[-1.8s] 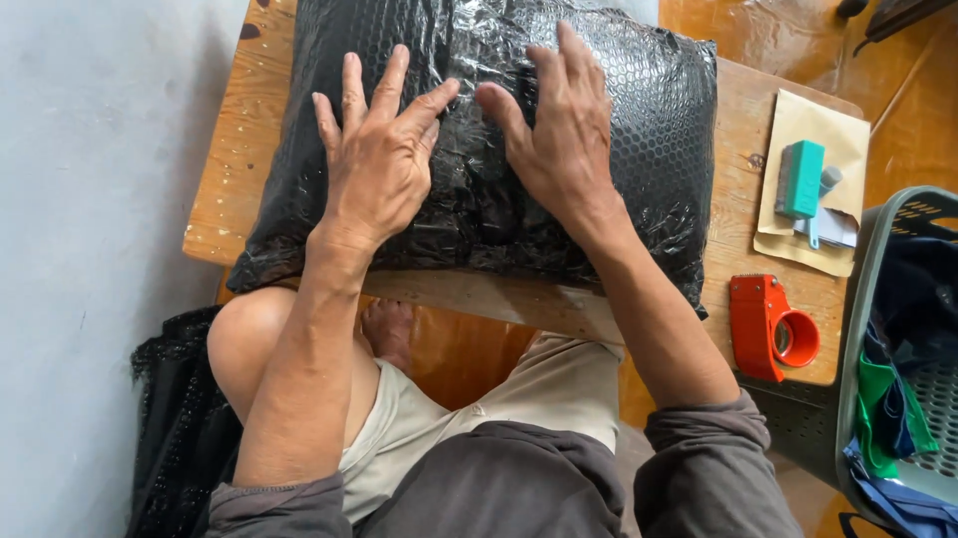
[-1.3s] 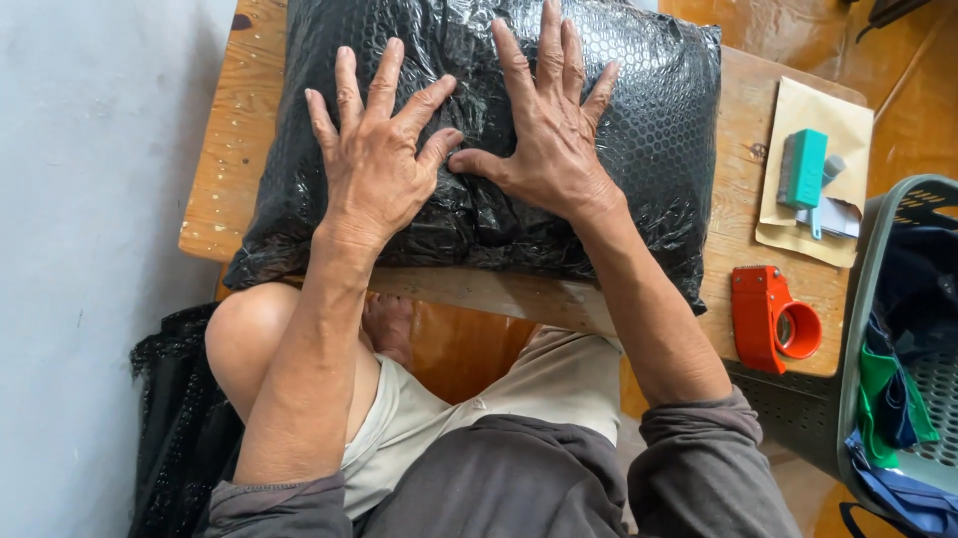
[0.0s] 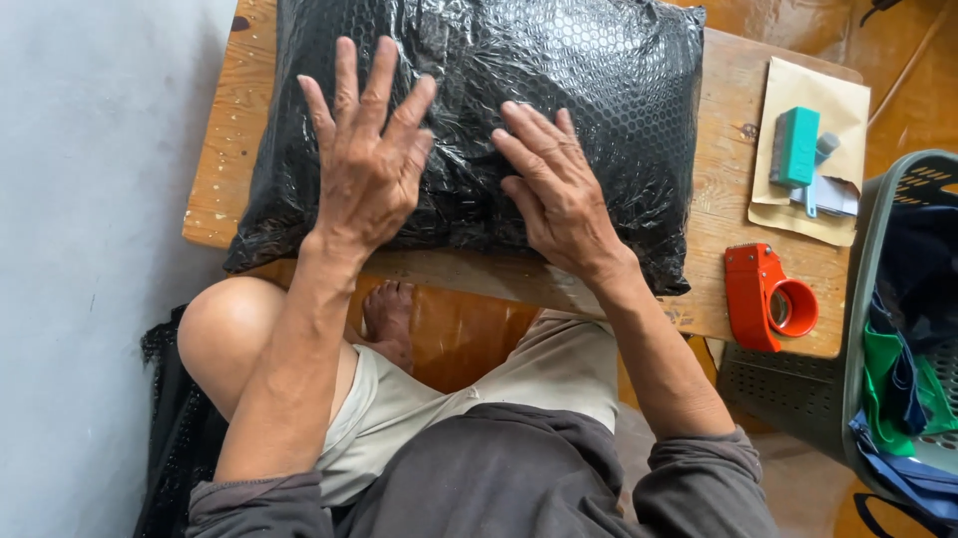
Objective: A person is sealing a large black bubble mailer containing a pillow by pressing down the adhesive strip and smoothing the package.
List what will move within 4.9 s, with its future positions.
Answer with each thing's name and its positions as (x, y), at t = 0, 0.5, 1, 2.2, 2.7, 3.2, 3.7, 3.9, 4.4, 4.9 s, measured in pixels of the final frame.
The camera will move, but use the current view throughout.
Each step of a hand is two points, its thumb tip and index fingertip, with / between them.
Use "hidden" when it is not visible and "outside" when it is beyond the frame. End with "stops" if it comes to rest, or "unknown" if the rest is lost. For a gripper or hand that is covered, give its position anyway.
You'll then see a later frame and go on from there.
red tape dispenser: (766, 299) (766, 299) (766, 299) (766, 299) (766, 299) (766, 306) (700, 366) (623, 383) (563, 368) (550, 385)
left hand: (428, 129)/(436, 80) (475, 223)/(474, 198) (469, 207)/(467, 201) (477, 207)/(484, 187) (494, 210)/(497, 183) (485, 202)/(487, 186) (568, 322)/(577, 283) (543, 287)/(578, 282) (547, 301)/(534, 266) (527, 285)/(514, 254)
right hand: (505, 179)/(492, 136) (521, 181)/(541, 135) (516, 209)/(547, 148) (511, 206)/(546, 141) (613, 261)/(666, 209) (715, 315)/(762, 327) (684, 378)/(681, 380) (615, 407)/(612, 402) (552, 382)/(555, 386) (544, 397)/(548, 409)

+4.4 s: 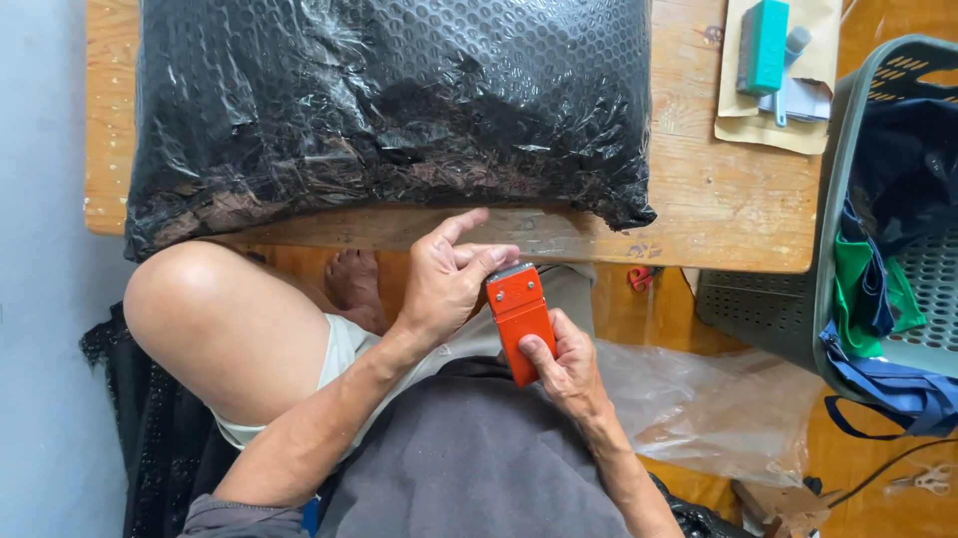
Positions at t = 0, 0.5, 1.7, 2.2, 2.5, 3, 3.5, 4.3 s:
red tape dispenser: (522, 323) (513, 340) (747, 232) stops
piece of clear tape: hidden (486, 266) (527, 265) (515, 273) (511, 282) (497, 241) (398, 201) (378, 176)
left hand: (499, 252)/(483, 213) (474, 237)/(457, 203) (476, 251)/(506, 205) (455, 282)/(484, 208) (498, 336)/(478, 229) (386, 209)/(335, 161) (350, 190)/(352, 163) (384, 189)/(349, 168)
right hand: (516, 336)/(521, 338) (511, 351)/(518, 362) (694, 244)/(769, 232) (526, 266)/(527, 264) (526, 289)/(530, 293) (521, 259)/(525, 265) (418, 220)/(443, 204) (401, 171)/(399, 67)

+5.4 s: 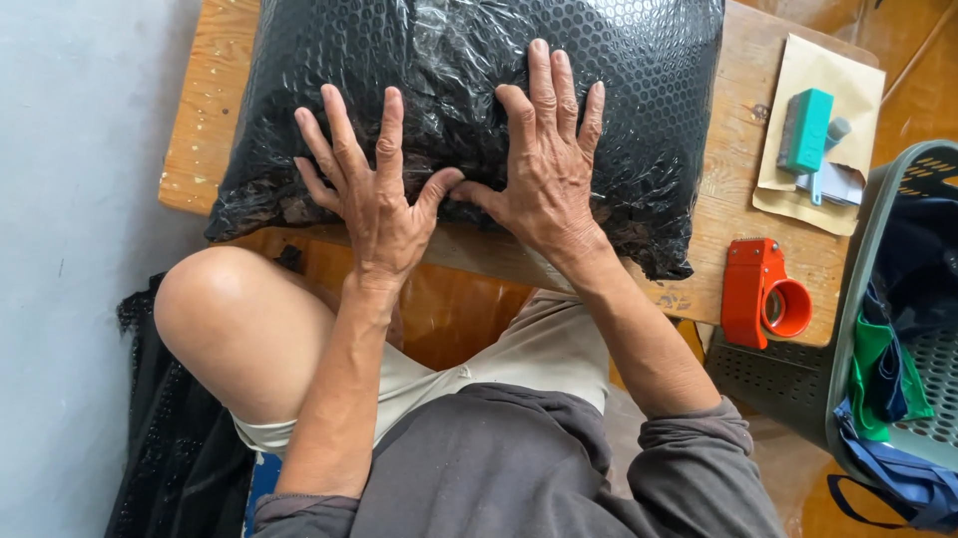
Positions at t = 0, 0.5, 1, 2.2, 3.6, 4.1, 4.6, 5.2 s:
black bubble mailer package: (476, 84) (476, 84) (487, 77) (505, 107) (584, 110) stops
red tape dispenser: (762, 294) (762, 294) (762, 294) (762, 294) (762, 294) (775, 318) (632, 395) (560, 368)
left hand: (468, 169)/(400, 99) (470, 174)/(457, 105) outside (306, 34)/outside (480, 150)/(446, 38) (542, 272)/(521, 152) (552, 293)/(590, 288) (565, 307)/(553, 291)
right hand: (457, 181)/(500, 96) (466, 177)/(465, 99) (732, 22)/(752, 8) (729, 182)/(738, 117) (779, 246)/(840, 238) (746, 320)/(767, 340) (637, 418)/(629, 392) (556, 382)/(558, 377)

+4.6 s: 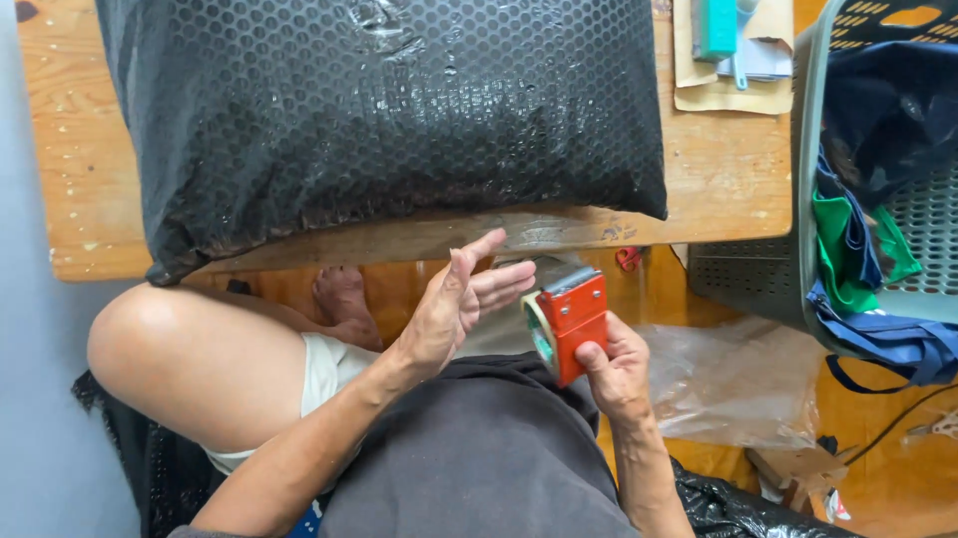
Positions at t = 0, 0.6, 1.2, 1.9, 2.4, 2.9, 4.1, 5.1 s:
red tape dispenser: (570, 324) (498, 315) (487, 318) (491, 324) (516, 351) (531, 369) (733, 181) (744, 199)
piece of clear tape: hidden hidden hidden hidden hidden (520, 312) (568, 189) (603, 107)
left hand: (449, 253)/(500, 232) (479, 259)/(472, 245) (462, 256)/(441, 232) (457, 252)/(440, 222) (500, 321)/(530, 307) (534, 351)/(557, 346) (427, 206)/(523, 133) (470, 76)/outside
right hand: (579, 345)/(571, 322) (501, 333)/(504, 328) (472, 343)/(485, 338) (484, 334)/(493, 337) (495, 342)/(497, 348) (529, 376)/(514, 359) (730, 186)/(751, 176) (634, 122)/(662, 124)

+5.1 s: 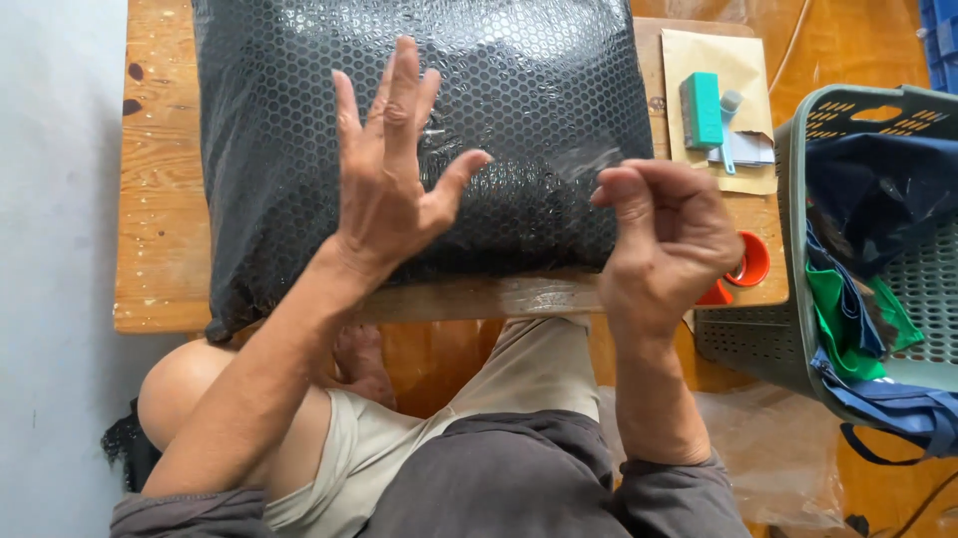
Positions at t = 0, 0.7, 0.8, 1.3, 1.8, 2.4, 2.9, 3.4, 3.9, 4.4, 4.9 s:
piece of clear tape: (587, 164) (411, 80) (407, 78) (405, 79) (411, 88) (408, 88) (416, 85) stops
left hand: (483, 147)/(405, 65) (388, 76)/(374, 32) (385, 75)/(374, 31) (391, 80)/(384, 35) (416, 95)/(419, 77) (420, 106)/(423, 90) (413, 106)/(410, 79) (403, 102)/(406, 52) (418, 110)/(412, 65) (408, 107)/(404, 61) (440, 153)/(429, 102)
right hand: (611, 175)/(633, 176) (454, 72)/(458, 69) (447, 66)/(452, 65) (446, 70)/(452, 67) (440, 78)/(445, 75) (436, 74)/(475, 16) (416, 148)/(433, 87) (424, 68)/outside (456, 78)/outside (443, 168)/(430, 111) (442, 170)/(444, 94)

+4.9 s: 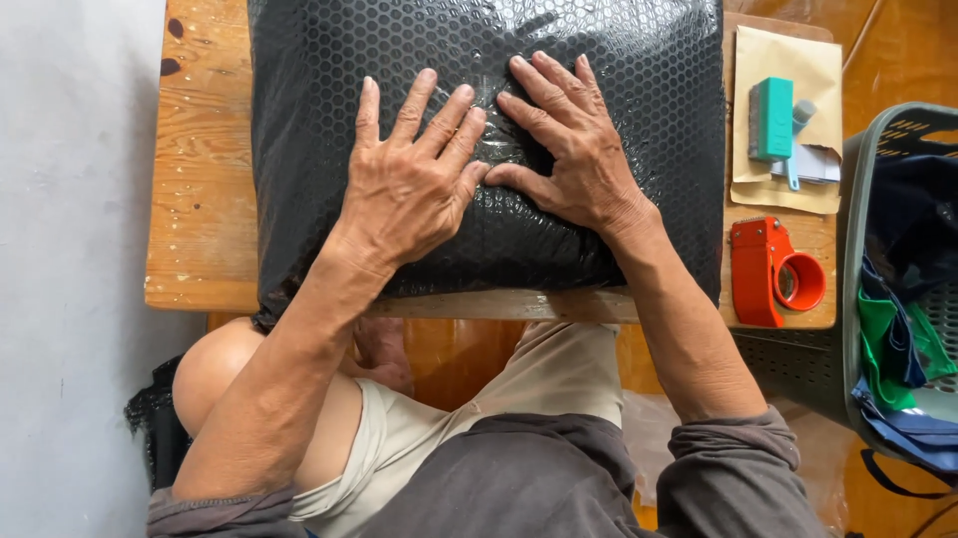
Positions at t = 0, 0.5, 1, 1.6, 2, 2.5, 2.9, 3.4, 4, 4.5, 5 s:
black bubble mailer package: (485, 134) (485, 134) (485, 134) (485, 134) (485, 134) (485, 134) (485, 134) (485, 134) (473, 133) (473, 142) (453, 138)
left hand: (485, 164)/(479, 108) (487, 151)/(427, 65) (514, 194)/(472, 70) (529, 214)/(479, 69) (523, 224)/(476, 70) (526, 221)/(479, 75) (528, 205)/(479, 82) (433, 121)/(379, 42) outside outside outside
right hand: (484, 179)/(495, 99) (483, 179)/(497, 99) (467, 184)/(472, 62) (468, 198)/(494, 73) (478, 147)/(532, 81) (508, 81)/(547, 26) (529, 55)/(548, 36) (522, 84)/(551, 14) (628, 124)/(701, 65) (613, 157)/(692, 94) (597, 116)/(666, 28)

